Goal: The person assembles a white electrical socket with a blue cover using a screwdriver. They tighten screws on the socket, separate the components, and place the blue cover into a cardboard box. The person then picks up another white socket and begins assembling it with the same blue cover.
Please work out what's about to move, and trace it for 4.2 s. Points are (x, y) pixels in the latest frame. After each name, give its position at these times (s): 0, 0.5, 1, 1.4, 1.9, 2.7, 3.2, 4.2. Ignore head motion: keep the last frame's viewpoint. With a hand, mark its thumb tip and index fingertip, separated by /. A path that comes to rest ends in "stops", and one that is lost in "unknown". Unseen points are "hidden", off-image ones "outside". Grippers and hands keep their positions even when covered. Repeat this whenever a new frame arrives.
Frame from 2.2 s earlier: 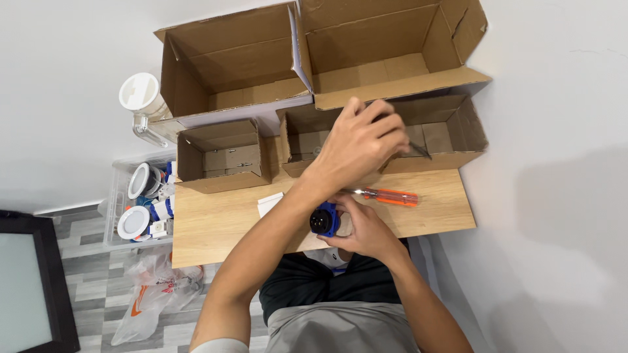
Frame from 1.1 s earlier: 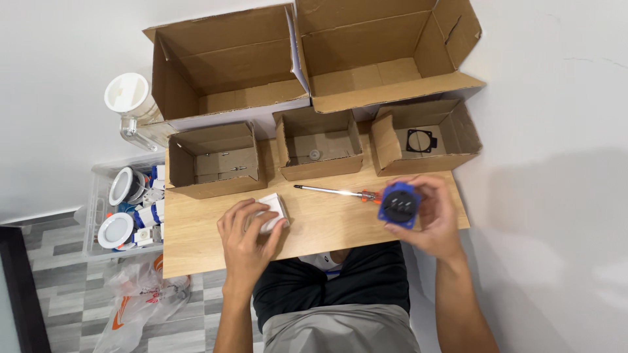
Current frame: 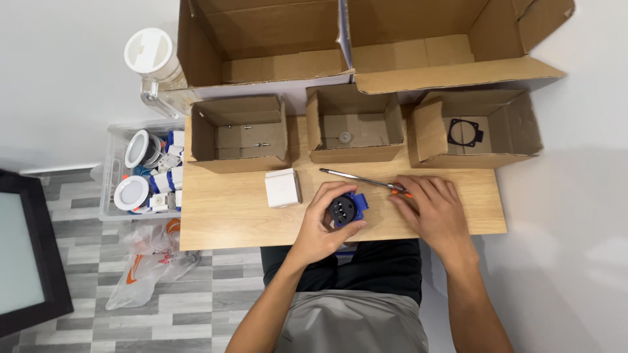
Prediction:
orange-handled screwdriver: (391, 186) (407, 246) (408, 246) (415, 250) (409, 256) (405, 259) (404, 259) (399, 259)
left hand: (367, 229)/(356, 192) (364, 225)/(347, 198) (358, 222)/(354, 199) (349, 232)/(359, 210) (344, 236)/(359, 219) stops
right hand: (397, 202)/(399, 184) (418, 268)/(410, 245) (419, 267)/(410, 247) (426, 266)/(417, 252) (419, 278)/(409, 257) (414, 281)/(406, 260) (414, 278)/(405, 261) (406, 280)/(399, 261)

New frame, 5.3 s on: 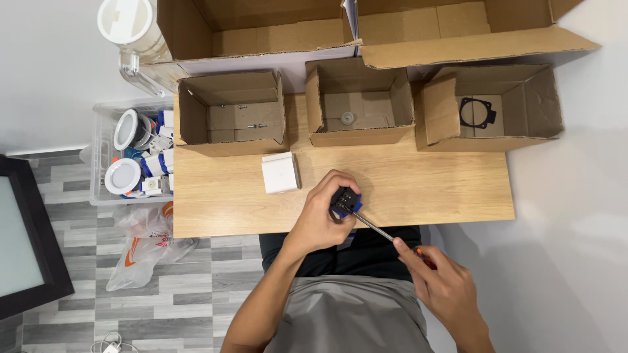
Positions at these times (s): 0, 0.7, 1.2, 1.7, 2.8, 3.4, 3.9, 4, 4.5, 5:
blue socket with hinged cover and black back: (344, 202) (345, 202) (348, 208) (333, 197) (327, 197) (328, 202) (328, 195) (329, 193) (327, 196) (328, 189)
orange-handled screwdriver: (400, 244) (413, 244) (419, 208) (379, 186) (388, 188) stops
left hand: (346, 220)/(360, 199) (350, 221)/(359, 196) (367, 230)/(366, 195) (321, 177)/(354, 178) (293, 170)/(353, 185) (292, 173)/(359, 187) (295, 170)/(356, 185) (299, 169)/(356, 186) (313, 166)/(352, 186) (309, 165)/(349, 184)
right hand: (411, 260)/(400, 248) (419, 263)/(415, 246) (425, 228)/(414, 213) (390, 201)/(374, 193) (337, 193)/(338, 188) (332, 174)/(344, 209) (335, 153)/(342, 182) (337, 151)/(343, 182) (328, 159)/(331, 187) (351, 198)/(345, 163)

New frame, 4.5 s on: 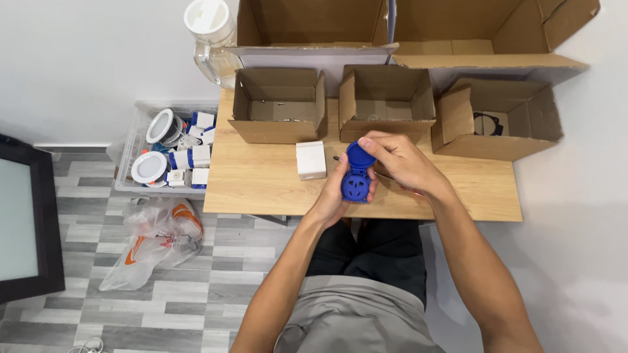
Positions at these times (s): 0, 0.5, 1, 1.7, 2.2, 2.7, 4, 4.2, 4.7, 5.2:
blue socket with hinged cover and black back: (356, 182) (356, 179) (355, 179) (357, 178) (357, 178) (356, 179) (359, 180) (360, 179) (371, 183) (364, 183)
left hand: (345, 157)/(378, 179) (342, 155)/(375, 177) (341, 157)/(373, 176) (342, 156)/(375, 177) (347, 155)/(372, 173) (348, 157)/(370, 175) (349, 158)/(374, 178) (352, 157)/(375, 177) (363, 169)/(388, 180) (345, 169)/(376, 170)
right hand: (363, 146)/(362, 172) (381, 180)/(375, 154) (351, 211)/(363, 175) (355, 207)/(380, 176) (355, 203)/(360, 185) (357, 203)/(370, 185) (359, 202)/(372, 177) (356, 202)/(385, 167) (391, 188)/(386, 159) (375, 202)/(377, 172)

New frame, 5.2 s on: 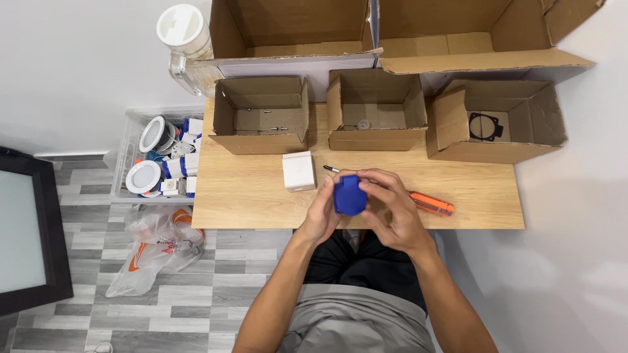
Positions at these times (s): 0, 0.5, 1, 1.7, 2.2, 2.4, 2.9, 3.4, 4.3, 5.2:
blue socket with hinged cover and black back: (349, 196) (352, 201) (363, 191) (362, 183) (365, 183) (363, 189) (325, 118) (287, 20) (344, 42) (344, 42)
white socket housing: (298, 171) (298, 171) (298, 171) (298, 171) (298, 171) (298, 171) (298, 171) (298, 171) (298, 171) (351, 184)
left hand: (331, 181)/(363, 180) (340, 189)/(357, 187) (351, 191)/(359, 180) (368, 207)/(360, 179) (371, 210)/(359, 171) (376, 216)/(360, 172) (343, 159)/(323, 110) (300, 48)/(281, 3) (320, 196)/(275, 165) (338, 213)/(337, 171)
right hand: (360, 218)/(361, 187) (340, 228)/(354, 178) (355, 207)/(361, 188) (354, 207)/(370, 172) (360, 203)/(372, 172) (361, 209)/(370, 176) (351, 214)/(386, 171) (348, 214)/(374, 171) (344, 219)/(358, 179) (361, 208)/(370, 171)

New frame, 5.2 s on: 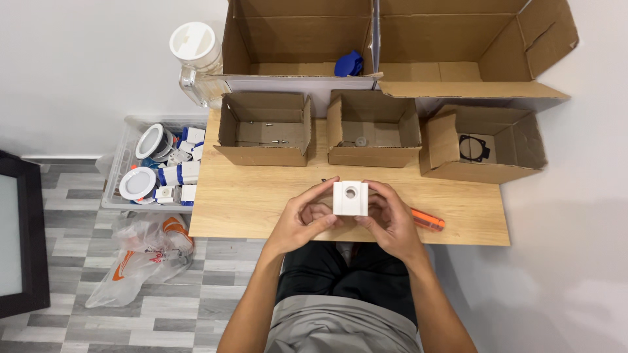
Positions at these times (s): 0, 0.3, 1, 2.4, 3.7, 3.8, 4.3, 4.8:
left hand: (338, 225)/(339, 184) (341, 225)/(337, 189) (344, 231)/(339, 188) (345, 232)/(341, 190) (340, 227)/(341, 201) (339, 226)/(341, 201) (344, 233)/(332, 180) (339, 223)/(340, 201)
right hand: (360, 221)/(370, 186) (353, 231)/(365, 187) (349, 237)/(362, 190) (349, 236)/(361, 183) (357, 219)/(357, 188) (356, 221)/(357, 190) (352, 232)/(367, 192) (349, 226)/(351, 192)

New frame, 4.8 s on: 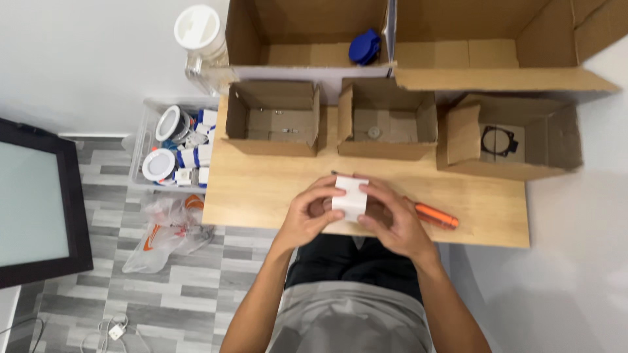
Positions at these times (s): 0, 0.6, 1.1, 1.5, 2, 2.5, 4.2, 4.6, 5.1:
left hand: (345, 219)/(346, 197) (345, 227)/(347, 212) (353, 218)/(353, 182) (353, 222)/(353, 185) (351, 219)/(350, 182) (351, 225)/(343, 178) (271, 221)/(269, 207) (172, 169)/(165, 167) (185, 171)/(167, 170)
right hand: (354, 224)/(357, 189) (361, 223)/(361, 194) (364, 223)/(370, 189) (368, 217)/(366, 193) (368, 216)/(368, 181) (367, 221)/(375, 182) (464, 132)/(465, 120) (362, 239)/(361, 220) (353, 232)/(352, 230)

